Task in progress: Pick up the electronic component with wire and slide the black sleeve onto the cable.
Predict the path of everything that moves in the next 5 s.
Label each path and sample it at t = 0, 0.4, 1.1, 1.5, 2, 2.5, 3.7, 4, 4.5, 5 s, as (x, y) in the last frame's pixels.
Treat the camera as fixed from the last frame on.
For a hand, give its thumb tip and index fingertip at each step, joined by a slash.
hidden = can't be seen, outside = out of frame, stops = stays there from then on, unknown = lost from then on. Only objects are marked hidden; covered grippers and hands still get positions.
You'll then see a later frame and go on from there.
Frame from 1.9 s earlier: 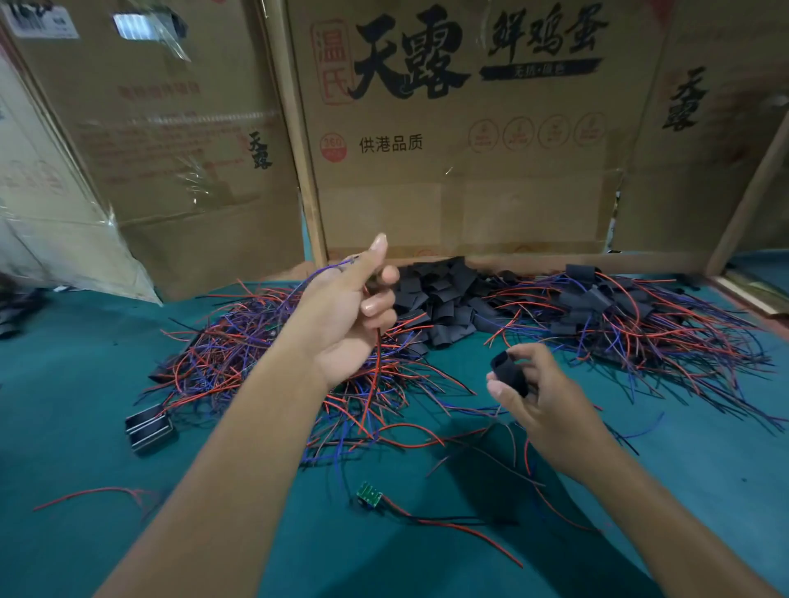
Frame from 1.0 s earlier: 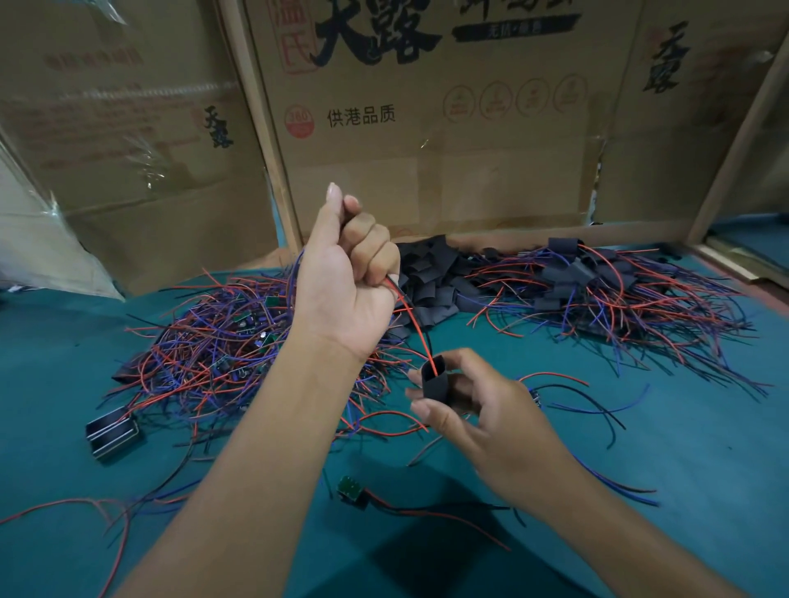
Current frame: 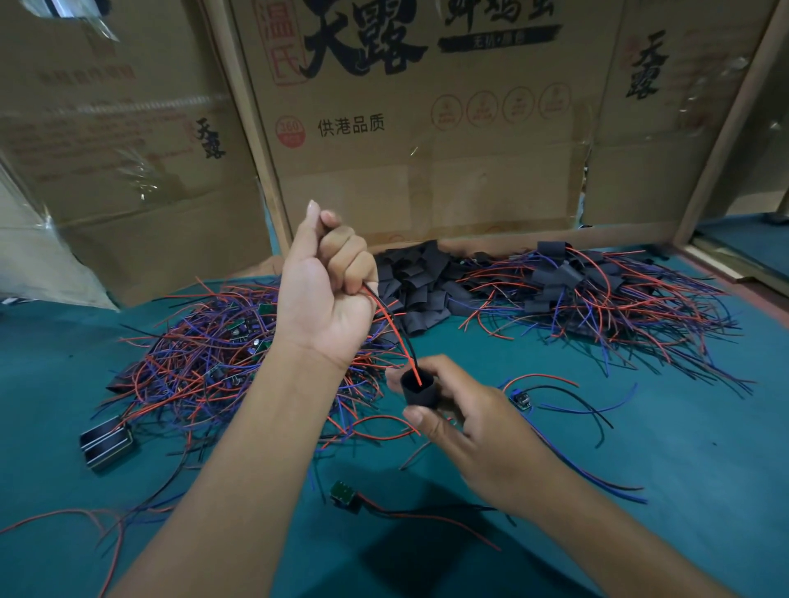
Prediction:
small circuit board with wires: (324, 237) (343, 245) (419, 364) (425, 372) (431, 364) (441, 381) (548, 234) (550, 258) stops
black sleeve: (420, 388) (421, 381) (440, 377) (441, 380) (448, 371) (450, 381) (543, 233) (550, 256) stops
black sleeve: hidden hidden hidden hidden hidden hidden hidden hidden (445, 292) (441, 360)
left hand: (321, 204)/(332, 223) (338, 213)/(354, 233) (402, 333)/(449, 322) (422, 343)/(451, 334) (418, 364)/(410, 368) (434, 387)/(415, 398) (402, 369)/(404, 389) (411, 387)/(394, 413) (393, 387)/(379, 409) (288, 339)/(283, 342)
right hand: (405, 406)/(398, 377) (404, 401)/(402, 369) (420, 396)/(423, 351) (424, 391)/(422, 347) (434, 385)/(430, 342) (459, 419)/(451, 359) (525, 233)/(538, 207) (432, 291)/(440, 290) (443, 295)/(465, 279) (432, 380)/(439, 365)

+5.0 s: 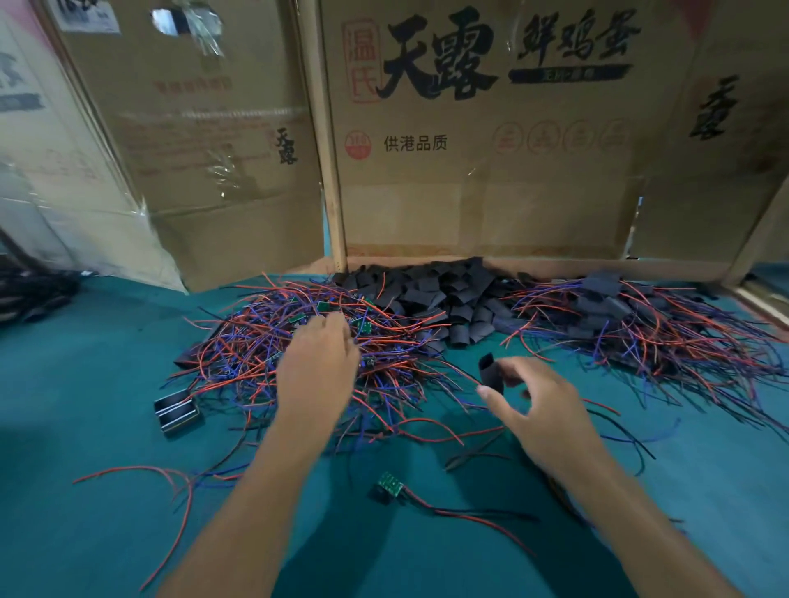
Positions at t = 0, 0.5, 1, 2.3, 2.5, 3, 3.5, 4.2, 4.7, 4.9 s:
small circuit board with wires: hidden hidden (322, 339) (345, 327) (341, 327) (353, 328) (362, 331) (337, 328) (332, 315) (339, 316)
black sleeve: (491, 374) (486, 378) (489, 377) (456, 415) (461, 403) (457, 400) (446, 402) (453, 401) (474, 405) (465, 410)
left hand: (348, 337)/(343, 340) (313, 341)/(310, 346) (324, 343)/(321, 334) (343, 316)/(364, 310) (341, 316)/(363, 307) (351, 318)/(371, 308) (376, 327)/(378, 321) (348, 319)/(352, 319) (346, 312)/(349, 306) (356, 312)/(358, 307)
right hand: (481, 391)/(488, 378) (477, 391)/(486, 367) (480, 390)/(487, 368) (448, 433)/(447, 397) (456, 422)/(453, 390) (456, 416)/(443, 382) (446, 424)/(442, 382) (452, 420)/(438, 380) (467, 425)/(466, 389) (459, 431)/(461, 396)

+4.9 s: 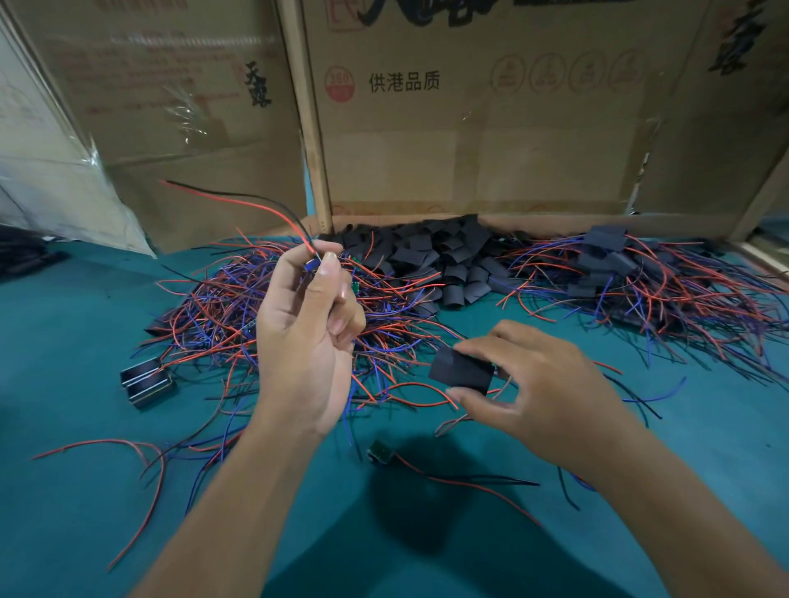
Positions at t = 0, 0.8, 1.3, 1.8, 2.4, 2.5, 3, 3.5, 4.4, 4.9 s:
small circuit board with wires: (316, 265) (334, 273) (417, 295) (443, 327) (447, 340) (446, 342) (441, 374) (595, 200) (604, 241) (604, 241)
black sleeve: (461, 370) (452, 364) (457, 348) (469, 336) (461, 345) (460, 347) (453, 378) (592, 201) (604, 238) (604, 238)
black sleeve: hidden hidden hidden hidden hidden hidden hidden hidden (448, 352) (438, 370)
left hand: (335, 261)/(337, 254) (345, 266)/(360, 261) (408, 293)/(426, 284) (439, 318)/(439, 314) (439, 336)/(434, 343) (439, 340)/(429, 353) (437, 374)/(427, 378) (398, 327)/(402, 342) (455, 373)/(437, 332) (434, 366)/(437, 347)
right hand: (455, 393)/(456, 355) (450, 383)/(443, 340) (446, 367)/(448, 326) (459, 356)/(466, 318) (459, 367)/(462, 326) (458, 369)/(459, 326) (449, 390)/(451, 370) (588, 203)/(615, 193) (416, 352)/(425, 354) (444, 392)/(435, 346)

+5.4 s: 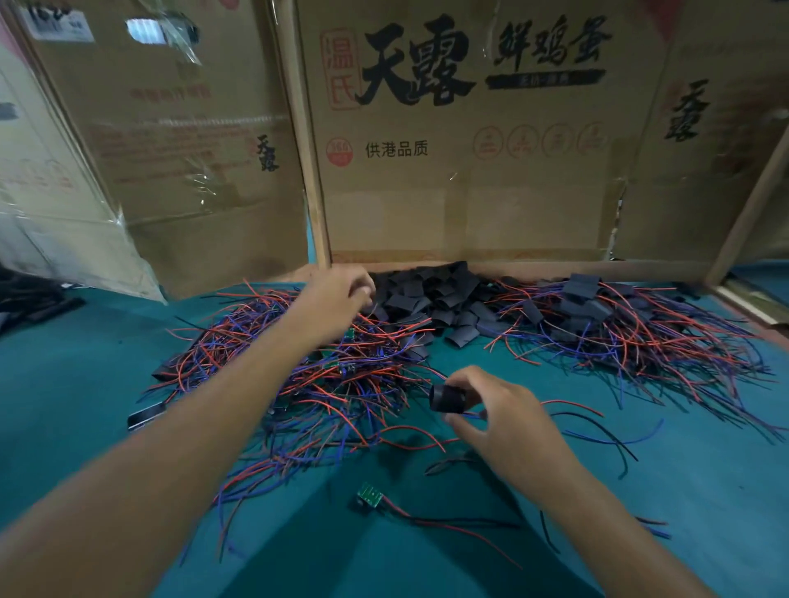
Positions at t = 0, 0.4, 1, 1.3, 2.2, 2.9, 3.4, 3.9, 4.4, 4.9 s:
small circuit board with wires: hidden (355, 312) (339, 258) (324, 228) (326, 335) (309, 337) (314, 339) (311, 341) (367, 342) (419, 381)
black sleeve: (448, 399) (451, 399) (458, 395) (463, 392) (439, 415) (410, 441) (402, 437) (393, 439) (412, 414) (441, 389)
left hand: (368, 287)/(372, 295) (351, 319)/(355, 311) (339, 260)/(338, 256) (327, 238)/(336, 229) (330, 340)/(322, 329) (304, 327)/(304, 330) (310, 330)/(305, 337) (300, 327)/(310, 332) (367, 350)/(374, 330) (416, 376)/(411, 380)
right hand: (445, 419)/(447, 393) (440, 414)/(450, 389) (446, 413)/(457, 389) (452, 409)/(465, 385) (433, 438)/(437, 410) (404, 461)/(409, 438) (402, 455)/(396, 429) (388, 462)/(387, 430) (401, 434)/(410, 407) (436, 412)/(444, 386)

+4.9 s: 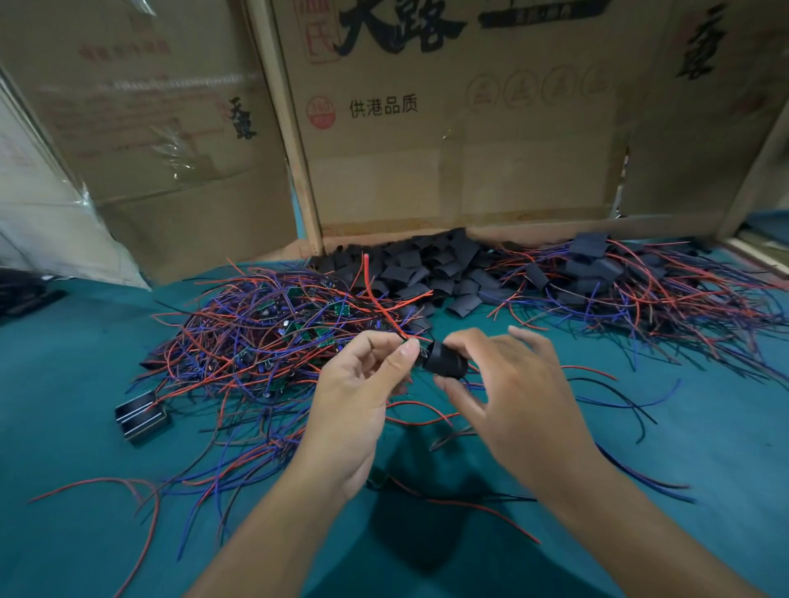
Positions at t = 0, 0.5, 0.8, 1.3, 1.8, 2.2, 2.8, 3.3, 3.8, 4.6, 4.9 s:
small circuit board with wires: (420, 353) (428, 367) (429, 362) (429, 370) (555, 246) hidden hidden hidden hidden hidden hidden
black sleeve: (445, 360) (439, 371) (443, 364) (438, 371) (555, 248) hidden hidden hidden hidden hidden hidden
black sleeve: hidden hidden hidden hidden hidden hidden hidden (462, 315) (430, 398) (436, 409) (448, 389)
left hand: (416, 347)/(412, 352) (422, 359)/(409, 363) (414, 357)/(416, 368) (422, 379)/(428, 385) (408, 364)/(418, 379) (424, 380)/(418, 387) (404, 375)/(400, 383) (421, 379)/(401, 335) (458, 422)/(426, 384) (420, 396)/(420, 376) (321, 314)/(328, 318)
right hand: (441, 385)/(448, 356) (438, 395)/(442, 370) (439, 385)/(446, 361) (442, 392)/(441, 363) (549, 247)/(556, 241) (465, 297)/(486, 287) (454, 295)/(478, 283) (447, 309)/(445, 323) (426, 400)/(436, 396) (418, 435)/(420, 404) (428, 415)/(438, 388)

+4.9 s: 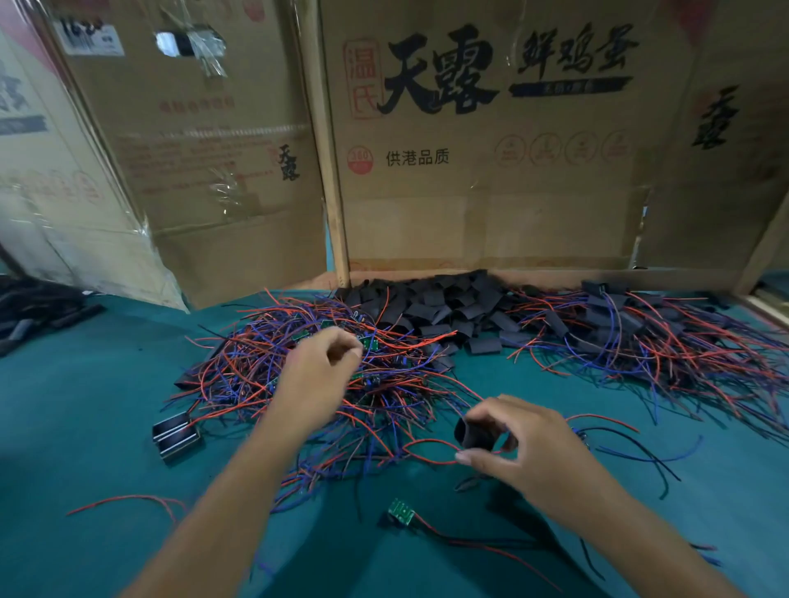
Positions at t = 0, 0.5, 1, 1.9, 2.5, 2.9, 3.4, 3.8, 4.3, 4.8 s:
small circuit board with wires: hidden hidden (310, 306) (339, 317) (342, 334) (344, 333) (347, 331) (346, 332) (377, 358) (460, 402)
black sleeve: (476, 433) (476, 438) (478, 437) (485, 422) (480, 429) (460, 447) (450, 463) (447, 459) (466, 437) (480, 416)
left hand: (355, 350)/(361, 355) (301, 334)/(292, 336) (314, 319)/(298, 320) (334, 302)/(340, 314) (337, 327)/(347, 333) (339, 325)/(349, 332) (341, 328)/(353, 334) (341, 327)/(350, 331) (387, 348)/(393, 361) (456, 396)/(458, 386)
right hand: (457, 457)/(466, 431) (455, 454)/(459, 424) (458, 452)/(462, 423) (464, 443)/(476, 422) (453, 451)/(462, 419) (445, 472)/(449, 437) (427, 485)/(441, 456) (434, 477)/(434, 461) (444, 453)/(470, 434) (456, 434)/(473, 411)

